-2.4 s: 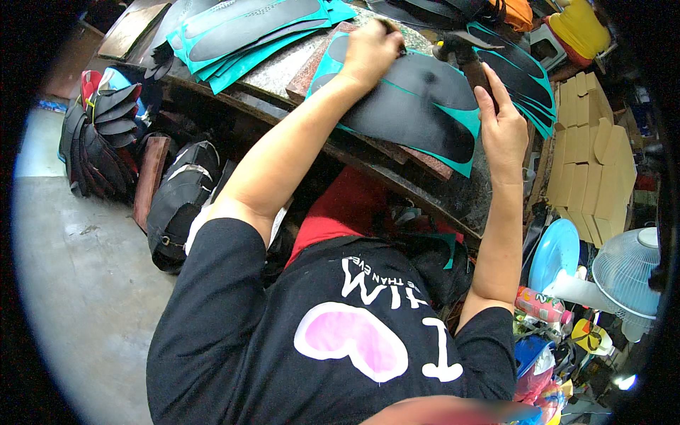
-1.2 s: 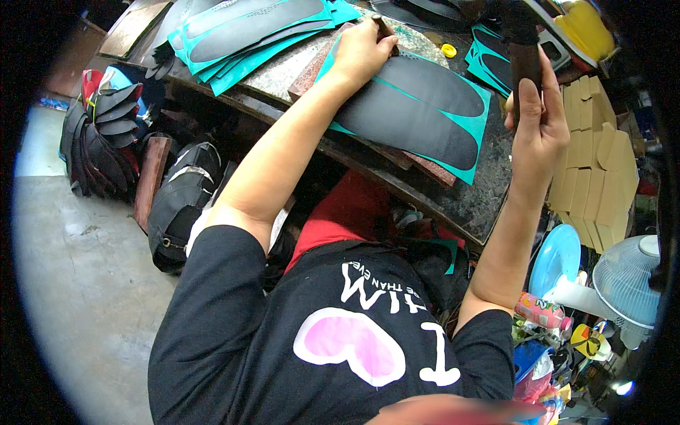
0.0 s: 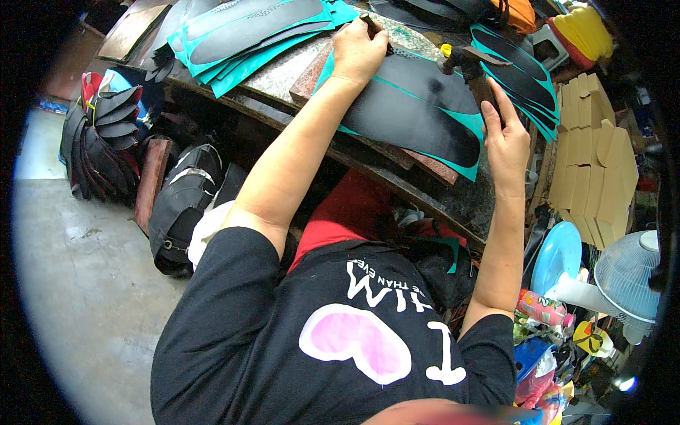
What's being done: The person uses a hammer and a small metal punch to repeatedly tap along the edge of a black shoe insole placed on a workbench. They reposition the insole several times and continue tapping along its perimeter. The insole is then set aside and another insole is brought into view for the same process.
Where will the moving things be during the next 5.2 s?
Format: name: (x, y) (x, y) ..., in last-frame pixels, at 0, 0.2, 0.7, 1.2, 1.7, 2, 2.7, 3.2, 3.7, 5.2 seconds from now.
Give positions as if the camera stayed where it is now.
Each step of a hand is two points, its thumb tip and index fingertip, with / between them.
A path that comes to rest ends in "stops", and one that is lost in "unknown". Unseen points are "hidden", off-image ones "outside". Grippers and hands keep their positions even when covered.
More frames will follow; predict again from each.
claw hammer with dark handle: (476, 79) (521, 60) (509, 60) (478, 74) (494, 60) (502, 106) (465, 86) (493, 84) (490, 78) (497, 93)
small metal punch: (375, 31) (382, 30) (384, 33) (367, 24) (406, 40) (349, 13) (355, 2) (377, 35) (381, 34) (411, 45)
teal sheet with two black insoles: (406, 100) (406, 100) (406, 100) (406, 100) (406, 100) (406, 97) (391, 52) (394, 59) stops
left hand: (386, 32)/(376, 31) (394, 37)/(380, 31) (394, 35)/(388, 34) (386, 26)/(381, 28) (410, 48)/(401, 40) (353, 6)/(355, 8) (365, 4)/(363, 7) (389, 38)/(386, 38) (396, 36)/(392, 36) (421, 53)/(417, 50)
right hand: (485, 100)/(491, 81) (520, 91)/(527, 60) (510, 83)/(517, 57) (482, 93)/(488, 75) (481, 82)/(491, 57) (496, 125)/(499, 121) (455, 115)/(470, 103) (498, 108)/(505, 84) (490, 98)/(500, 76) (495, 113)/(507, 90)

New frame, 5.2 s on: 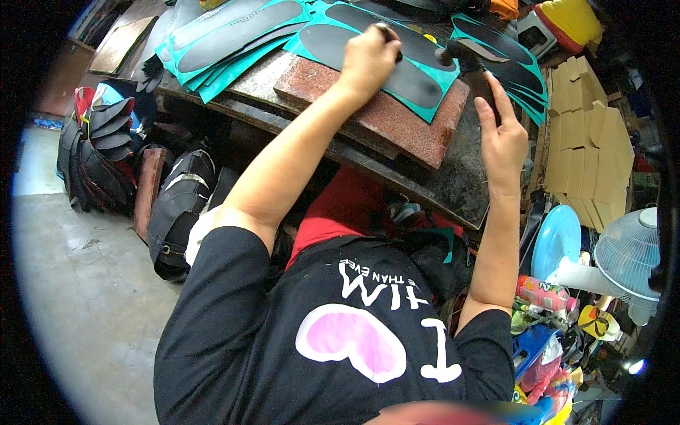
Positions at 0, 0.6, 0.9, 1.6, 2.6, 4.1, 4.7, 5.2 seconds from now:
claw hammer with dark handle: (477, 76) (469, 94) (460, 104) (461, 106) (535, 89) (470, 64) (497, 72) (477, 79)
small metal punch: (390, 38) (375, 31) (307, 12) (362, 36) (395, 47) (359, 38) (368, 40) (373, 42)
teal sheet with two black insoles: (377, 52) (377, 52) (375, 51) (365, 60) stops
left hand: (401, 45)/(397, 42) (390, 30)/(385, 30) (319, 9)/(313, 11) (374, 40)/(369, 38) (407, 57)/(401, 50) (366, 39)/(361, 36) (378, 42)/(372, 40) (381, 43)/(377, 41)
right hand: (477, 97)/(488, 73) (472, 114)/(481, 90) (464, 125)/(472, 101) (462, 127)/(473, 101) (521, 117)/(537, 87) (475, 90)/(486, 63) (496, 102)/(506, 75) (480, 100)/(489, 78)

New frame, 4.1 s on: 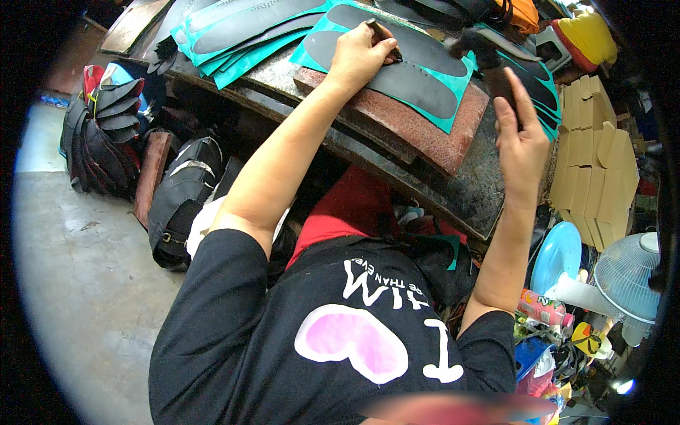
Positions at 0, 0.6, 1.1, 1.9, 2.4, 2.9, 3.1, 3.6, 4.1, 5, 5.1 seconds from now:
claw hammer with dark handle: (495, 76) (521, 88) (499, 92) (540, 103) (494, 104) (538, 72) (475, 82) (480, 84) (480, 89) (490, 107) (489, 101)
small metal punch: (382, 37) (392, 41) (397, 43) (425, 56) (381, 37) (390, 40) (391, 39) (419, 53) (425, 56) (373, 34) (374, 38)
left hand: (390, 39)/(385, 36) (402, 44)/(395, 41) (405, 45)/(401, 43) (429, 65)/(423, 57) (390, 39)/(385, 38) (401, 49)/(395, 41) (399, 46)/(393, 42) (415, 56)/(407, 45) (424, 63)/(416, 54) (385, 36)/(380, 36) (387, 42)/(382, 41)
right hand: (498, 102)/(510, 77) (517, 117)/(529, 91) (501, 113)/(511, 92) (522, 124)/(540, 94) (497, 123)/(506, 104) (523, 95)/(536, 65) (477, 101)/(488, 78) (486, 103)/(500, 79) (488, 109)/(501, 84) (490, 123)/(497, 105) (491, 116)/(500, 96)

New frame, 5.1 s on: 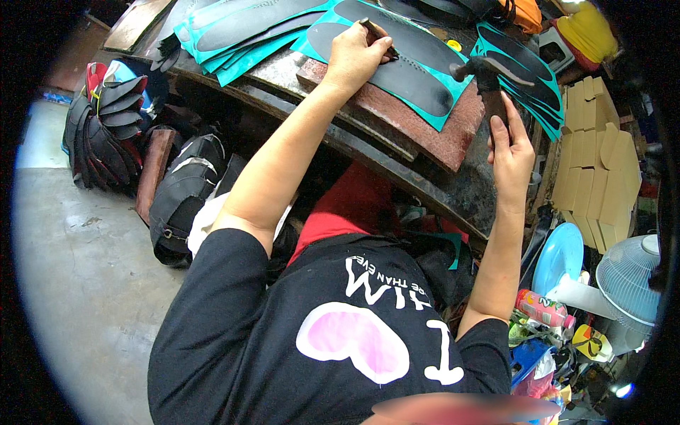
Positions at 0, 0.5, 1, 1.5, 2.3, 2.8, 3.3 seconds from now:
claw hammer with dark handle: (492, 100) (478, 85) (500, 77) (536, 93) (547, 87) (526, 86) (485, 101)
small metal punch: (377, 36) (415, 47) (418, 50) (413, 48) (396, 39) (393, 40) (378, 31)
left hand: (390, 40)/(385, 40) (410, 53)/(406, 40) (416, 55)/(412, 47) (421, 60)/(413, 49) (407, 49)/(399, 38) (404, 47)/(398, 43) (393, 37)/(390, 36)
right hand: (494, 115)/(502, 94) (484, 104)/(495, 80) (501, 108)/(517, 78) (518, 113)/(535, 82) (527, 106)/(541, 75) (526, 115)/(537, 87) (485, 118)/(495, 98)

